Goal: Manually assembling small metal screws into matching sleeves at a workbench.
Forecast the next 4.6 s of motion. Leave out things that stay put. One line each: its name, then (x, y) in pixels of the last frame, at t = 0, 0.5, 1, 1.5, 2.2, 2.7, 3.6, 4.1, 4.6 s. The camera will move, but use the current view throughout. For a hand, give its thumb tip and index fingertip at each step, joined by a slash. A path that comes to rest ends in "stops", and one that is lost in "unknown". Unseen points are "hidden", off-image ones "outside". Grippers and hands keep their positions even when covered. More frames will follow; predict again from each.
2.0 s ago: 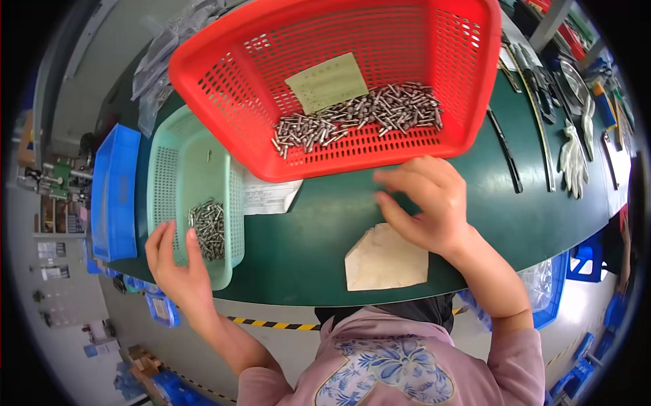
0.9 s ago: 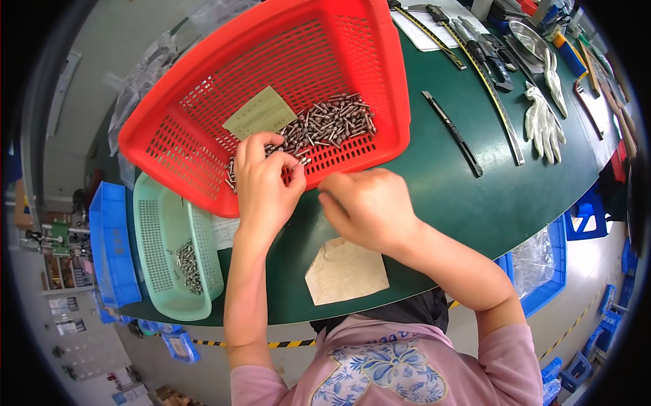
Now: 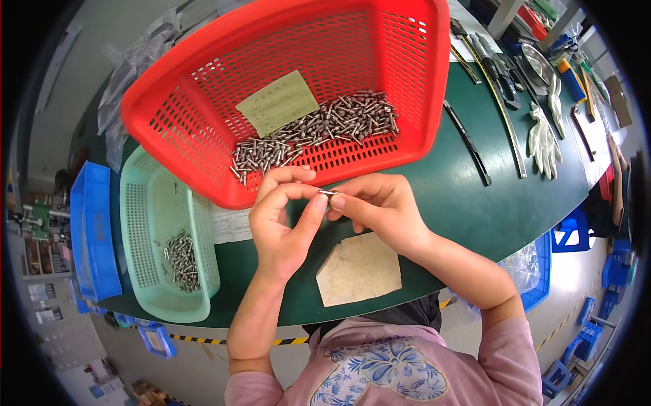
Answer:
small bunch of metal screws: (327, 193) (328, 202) (334, 190) (343, 168) (331, 209) (337, 225) (329, 218) (328, 220) (329, 214)
left hand: (321, 200)/(318, 195) (321, 204)/(318, 199) (312, 170)/(307, 158) (314, 152)/(312, 151) (325, 228)/(320, 217) (329, 245)/(322, 228) (314, 231)/(319, 233) (321, 230)/(320, 226) (322, 219)/(322, 205)
right hand: (334, 201)/(328, 201) (332, 208)/(329, 210) (338, 202)/(341, 200) (344, 181)/(352, 182) (335, 224)/(334, 223) (342, 239)/(336, 232) (342, 222)/(326, 238) (335, 233)/(326, 233) (335, 224)/(335, 212)

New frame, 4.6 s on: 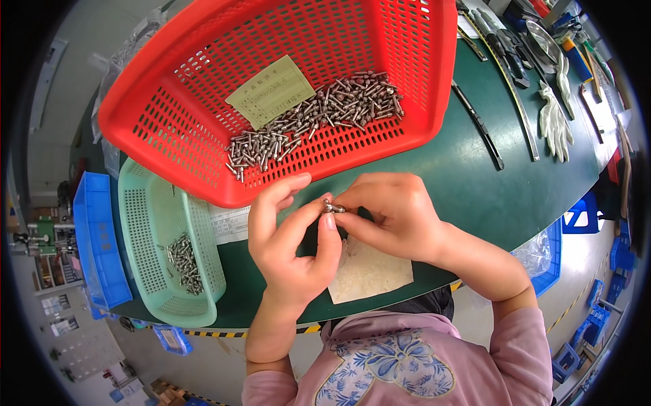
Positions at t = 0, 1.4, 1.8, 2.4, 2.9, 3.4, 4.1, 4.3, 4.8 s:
small bunch of metal screws: (334, 208) (337, 216) (343, 216) (346, 226) (349, 224) (349, 254) (348, 253) (350, 253) (337, 252)
left hand: (326, 214)/(325, 198) (333, 211)/(339, 209) (325, 206)/(345, 209) (336, 222)/(349, 222) (320, 224)/(322, 205) (354, 243)/(358, 229) (343, 238)/(358, 227) (339, 241)/(360, 227) (328, 241)/(349, 226)
right hand: (340, 218)/(339, 205) (346, 215)/(335, 193) (345, 216)/(338, 195) (338, 233)/(330, 203) (343, 245)/(338, 211) (345, 276)/(325, 241) (351, 269)/(324, 241) (356, 254)/(326, 239) (352, 249)/(329, 242)

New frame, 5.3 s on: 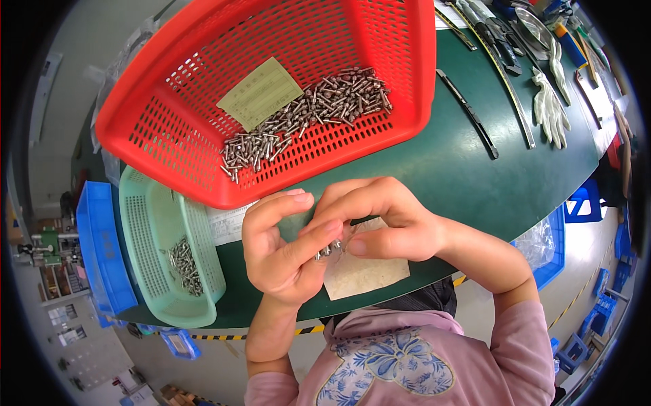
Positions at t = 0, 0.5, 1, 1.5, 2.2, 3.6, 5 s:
small bunch of metal screws: (329, 249) (339, 249) (329, 237) (319, 220) (318, 221) (350, 234) (366, 250)
left hand: (321, 239)/(338, 222) (327, 234)/(346, 221) (340, 233)/(341, 212) (334, 228)/(340, 206) (332, 230)/(338, 207) (337, 247)/(358, 232) (342, 239)/(372, 219)
right hand: (349, 247)/(320, 239) (357, 249)/(315, 237) (354, 249)/(322, 230) (351, 246)/(329, 230) (350, 248)/(331, 232) (336, 234)/(329, 209) (351, 207)/(332, 167)

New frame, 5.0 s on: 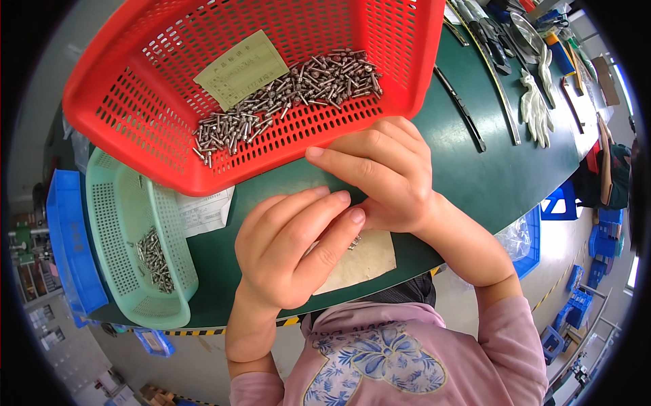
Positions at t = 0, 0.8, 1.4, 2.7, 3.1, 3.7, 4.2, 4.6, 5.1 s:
small bunch of metal screws: hidden hidden hidden hidden (342, 175) (320, 217) (319, 216) (325, 215) (325, 226)
left hand: (326, 230)/(362, 209) (134, 266)/(121, 258) (260, 126)/(254, 124) (360, 196)/(343, 193) (311, 195)/(307, 169) (328, 226)/(328, 214) (323, 226)/(326, 217) (301, 217)/(315, 217) (299, 212)/(301, 212)
right hand: (336, 196)/(319, 150) (317, 201)/(298, 171) (316, 204)/(301, 188) (375, 183)/(355, 175) (345, 190)/(340, 162) (329, 209)/(327, 190) (322, 213)/(313, 192) (324, 221)/(315, 190) (321, 232)/(314, 201)

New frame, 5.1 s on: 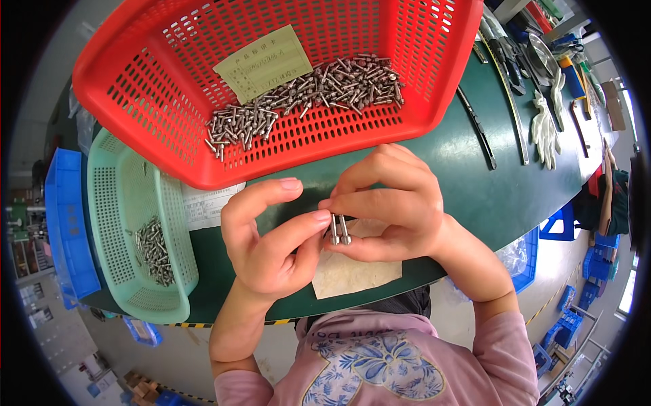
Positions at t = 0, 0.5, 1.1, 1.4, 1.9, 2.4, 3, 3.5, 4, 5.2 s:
small bunch of metal screws: (340, 229) (338, 242) (325, 217) (321, 214) hidden hidden hidden hidden hidden hidden
small bunch of metal screws: hidden hidden hidden hidden hidden hidden (286, 110) (307, 162) (318, 176) (328, 188)
yellow-green paper tag: (263, 64) (263, 64) (263, 64) (263, 64) (263, 64) (263, 64) (255, 80) (250, 101) stops
left hand: (313, 213)/(319, 214) (328, 225)/(335, 220) (333, 229)/(327, 215) (324, 230)/(326, 218) (142, 271)/(131, 264) (303, 102)/(296, 79) (284, 117)/(281, 110) (311, 167)/(313, 162) (306, 177)/(328, 179) (322, 194)/(343, 192)
right hand: (334, 236)/(332, 203) (332, 254)/(335, 220) (337, 245)/(340, 223) (336, 240)/(343, 227) (329, 220)/(333, 210) (314, 230)/(317, 223) (320, 226)/(329, 225) (337, 180)/(341, 161) (345, 179)/(347, 185) (336, 203)/(323, 176)

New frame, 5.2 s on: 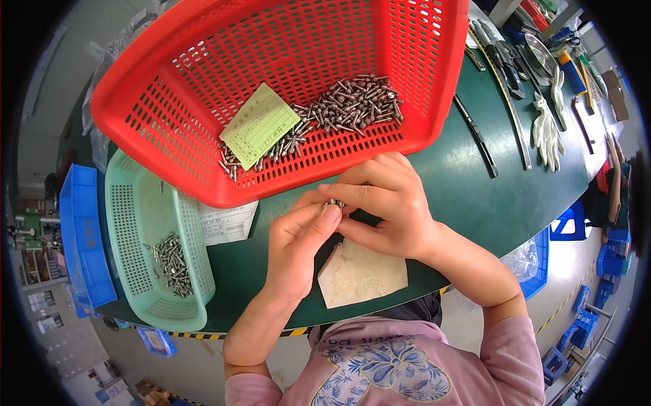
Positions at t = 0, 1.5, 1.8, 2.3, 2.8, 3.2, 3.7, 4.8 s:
small bunch of metal screws: (335, 204) (345, 206) (342, 235) (325, 221) (335, 227) (343, 229) (347, 231) (347, 238)
left hand: (329, 210)/(349, 208) (297, 218)/(294, 182) (334, 229)/(351, 208) (336, 230)/(341, 216) (341, 239)/(349, 232) (342, 241)/(352, 236) (313, 224)/(325, 211) (323, 226)/(326, 218)
right hand: (343, 217)/(329, 194) (346, 231)/(333, 197) (342, 256)/(325, 231) (346, 224)/(329, 193) (343, 233)/(328, 210) (340, 237)/(326, 207) (343, 244)/(334, 213) (343, 254)/(334, 221)

